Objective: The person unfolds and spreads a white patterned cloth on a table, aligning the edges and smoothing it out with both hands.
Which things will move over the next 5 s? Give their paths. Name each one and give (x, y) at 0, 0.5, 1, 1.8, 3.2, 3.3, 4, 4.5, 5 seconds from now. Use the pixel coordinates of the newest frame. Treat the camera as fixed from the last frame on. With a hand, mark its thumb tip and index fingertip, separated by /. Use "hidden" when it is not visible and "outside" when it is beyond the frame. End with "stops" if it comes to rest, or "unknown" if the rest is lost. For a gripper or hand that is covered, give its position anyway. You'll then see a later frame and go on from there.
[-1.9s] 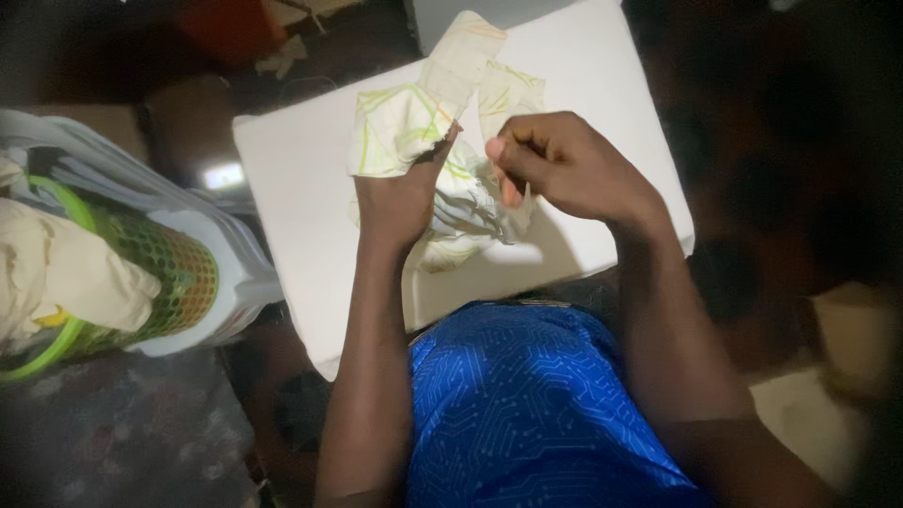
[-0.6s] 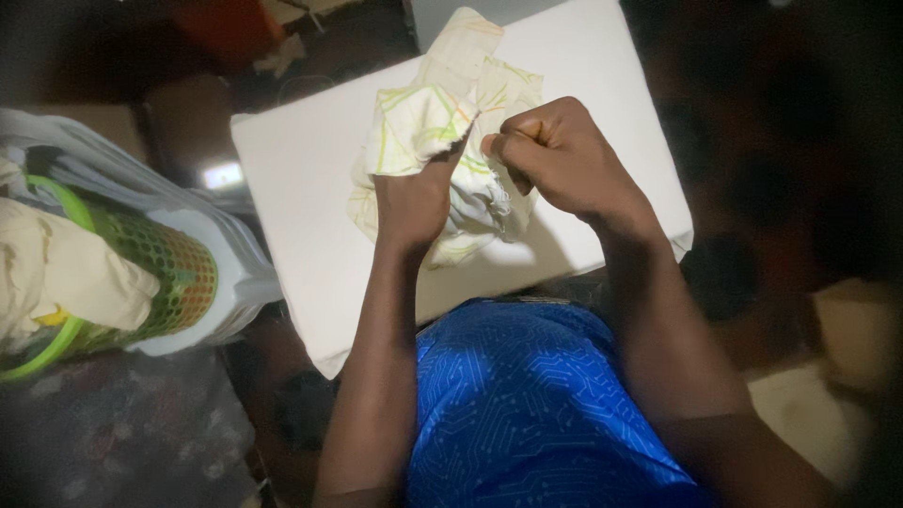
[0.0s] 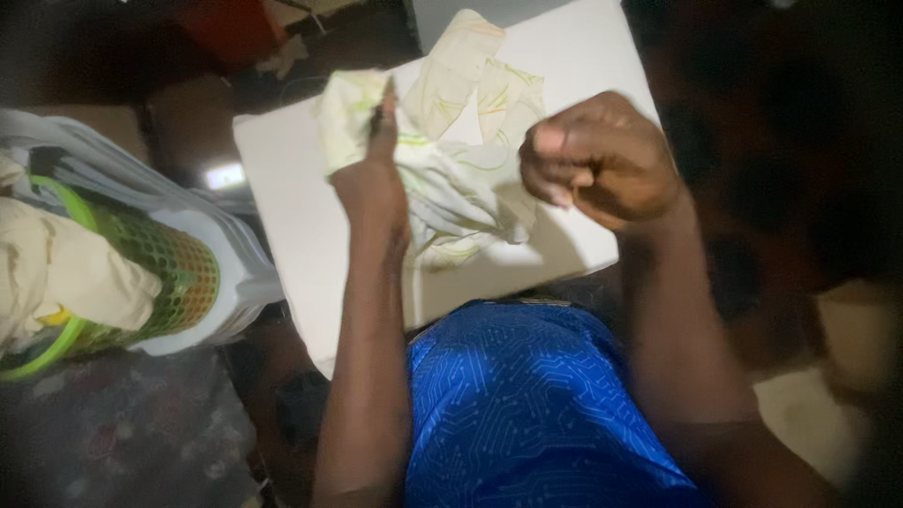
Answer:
left hand: (391, 118)/(380, 106) (408, 115)/(387, 96) (429, 107)/(420, 83) (419, 121)/(433, 92) (432, 132)/(438, 111) (432, 129)/(439, 110) (446, 134)/(455, 120) (442, 128)/(446, 115) (490, 169)/(463, 159)
right hand: (557, 134)/(582, 185) (545, 187)/(565, 181) (674, 318)/(697, 312) (477, 174)/(481, 152) (503, 143)/(490, 145) (506, 137)/(493, 142) (494, 153)/(490, 142) (470, 177)/(475, 154) (499, 155)/(490, 147)

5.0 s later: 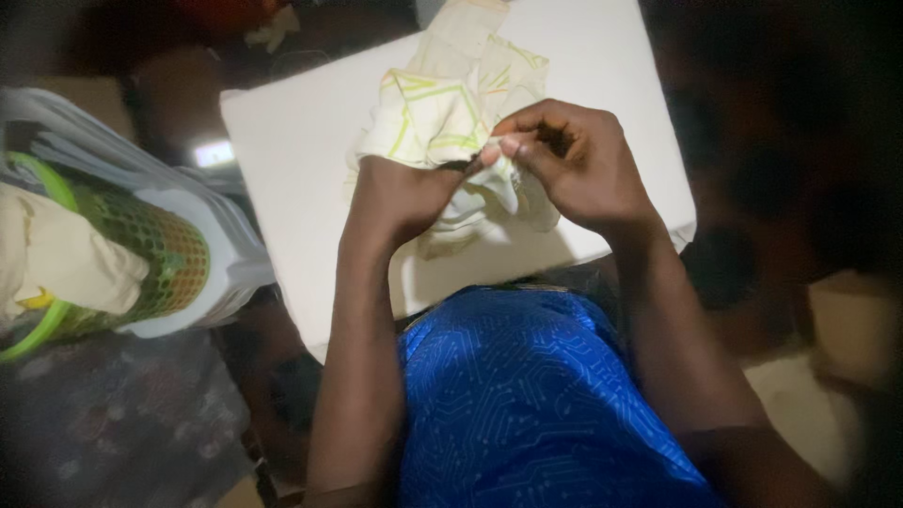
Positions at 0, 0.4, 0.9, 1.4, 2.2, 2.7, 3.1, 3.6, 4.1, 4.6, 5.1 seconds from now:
left hand: (499, 155)/(469, 144) (456, 103)/(437, 101) (435, 84)/(413, 72) (373, 101)/(358, 81) (443, 129)/(441, 103) (433, 127)/(431, 100) (452, 142)/(453, 109) (444, 134)/(445, 109) (480, 147)/(453, 130) (496, 147)/(473, 130) (491, 148)/(470, 128)
right hand: (508, 141)/(499, 132) (548, 101)/(549, 105) (514, 193)/(499, 194) (615, 153)/(605, 146) (471, 155)/(477, 122) (519, 116)/(510, 118) (499, 126)/(495, 124) (478, 174)/(479, 157) (505, 165)/(511, 151) (515, 133)/(509, 132) (508, 146)/(507, 125)

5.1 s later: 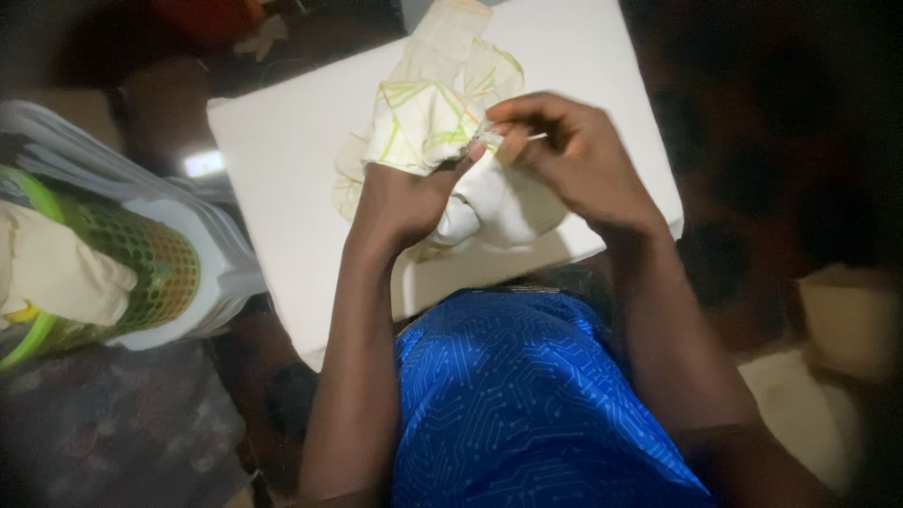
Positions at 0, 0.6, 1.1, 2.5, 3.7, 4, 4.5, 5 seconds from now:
left hand: (482, 150)/(461, 131) (484, 157)/(463, 137) (493, 172)/(469, 171) (501, 156)/(486, 145) (470, 117)/(452, 113) (494, 163)/(458, 164) (486, 142)/(473, 144) (465, 128)/(450, 118)
right hand: (499, 147)/(498, 127) (544, 102)/(538, 105) (503, 162)/(506, 158) (505, 142)/(498, 144) (500, 158)/(502, 149) (502, 159)/(504, 150) (510, 150)/(508, 138) (481, 176)/(482, 164)

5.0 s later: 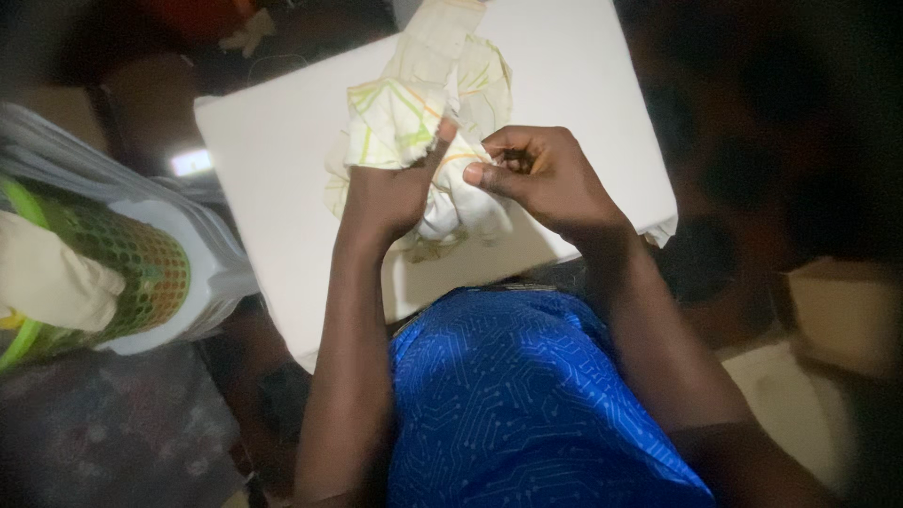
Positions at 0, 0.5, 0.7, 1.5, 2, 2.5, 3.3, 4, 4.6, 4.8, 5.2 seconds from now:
white cloth with green and orange pattern: (430, 137) (434, 141) (434, 140) (434, 138) (439, 143) (438, 141) (439, 149) (442, 156) (434, 151) stops
left hand: (454, 128)/(439, 119) (473, 181)/(448, 151) (464, 154)/(448, 131) (456, 153)/(444, 129) (450, 146)/(437, 117) (460, 151)/(446, 128) (405, 116)/(369, 93) (374, 95)/(363, 85) (461, 156)/(465, 126) (449, 150)/(465, 121) (456, 133)/(449, 117)
right hand: (471, 177)/(472, 165) (491, 159)/(492, 158) (493, 147)/(492, 147) (484, 164)/(485, 164) (543, 112)/(536, 133) (575, 126)/(580, 140) (542, 166)/(550, 158) (596, 186)/(596, 179) (480, 181)/(483, 179) (507, 178)/(508, 171) (534, 194)/(536, 177)

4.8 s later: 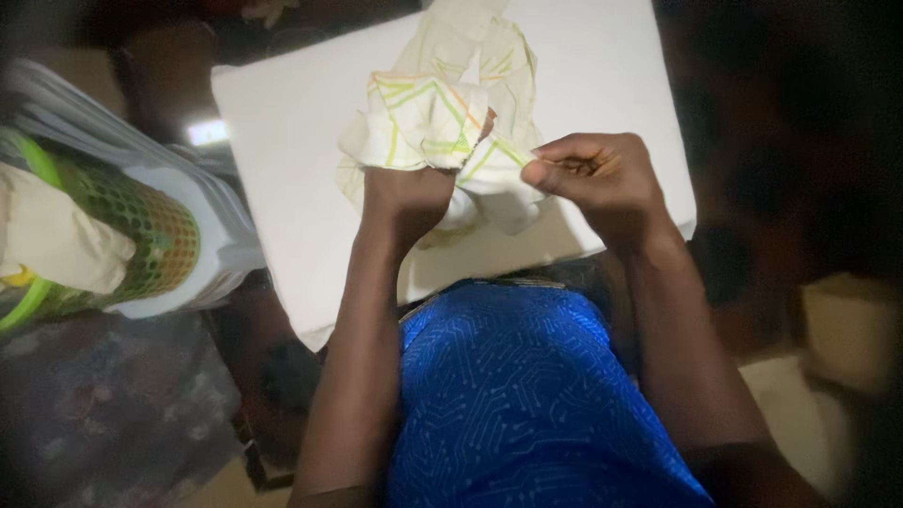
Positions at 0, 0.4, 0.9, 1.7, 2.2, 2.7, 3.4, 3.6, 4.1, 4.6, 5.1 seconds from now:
left hand: (470, 141)/(489, 112) (478, 124)/(472, 107) (476, 109)/(462, 91) (499, 131)/(496, 101) (503, 140)/(484, 116) (467, 114)/(448, 94) (464, 108)/(444, 96) (453, 114)/(447, 83) (474, 136)/(476, 101) (464, 144)/(462, 103) (434, 108)/(425, 84)
right hand: (527, 173)/(528, 167) (553, 191)/(555, 174) (575, 210)/(577, 195) (552, 149)/(549, 148) (513, 150)/(513, 136) (571, 117)/(546, 132) (542, 151)/(546, 146) (573, 154)/(573, 153) (524, 130)/(522, 134) (493, 130)/(494, 130) (550, 116)/(555, 110)

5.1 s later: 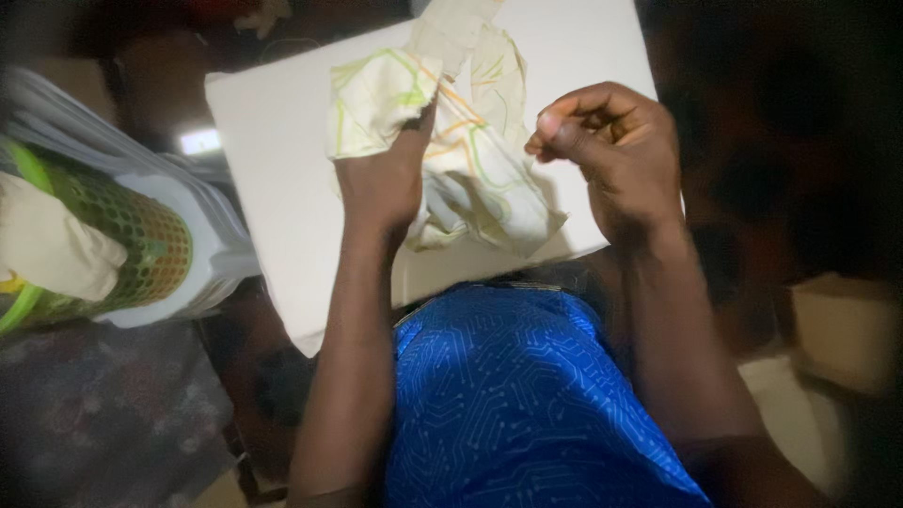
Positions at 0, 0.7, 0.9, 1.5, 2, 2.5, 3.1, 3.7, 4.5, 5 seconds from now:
white cloth with green and orange pattern: (451, 147) (457, 146) (455, 144) (467, 147) (471, 153) (494, 174) (481, 182) (483, 183) (495, 176) (490, 177)
left hand: (429, 114)/(420, 90) (434, 85)/(421, 68) (416, 82)/(403, 72) (419, 95)/(408, 90) (310, 77)/(355, 72) (409, 124)/(418, 116) (459, 185)/(444, 158) (463, 161)/(454, 153) (479, 168)/(469, 159) (441, 141)/(449, 136)
right hand: (544, 120)/(548, 115) (517, 140)/(523, 133) (530, 149)/(536, 140) (542, 111)/(536, 122) (599, 98)/(595, 120) (609, 111)/(610, 112) (539, 147)/(543, 134) (520, 184)/(506, 131) (525, 147)/(514, 119) (525, 162)/(524, 159)

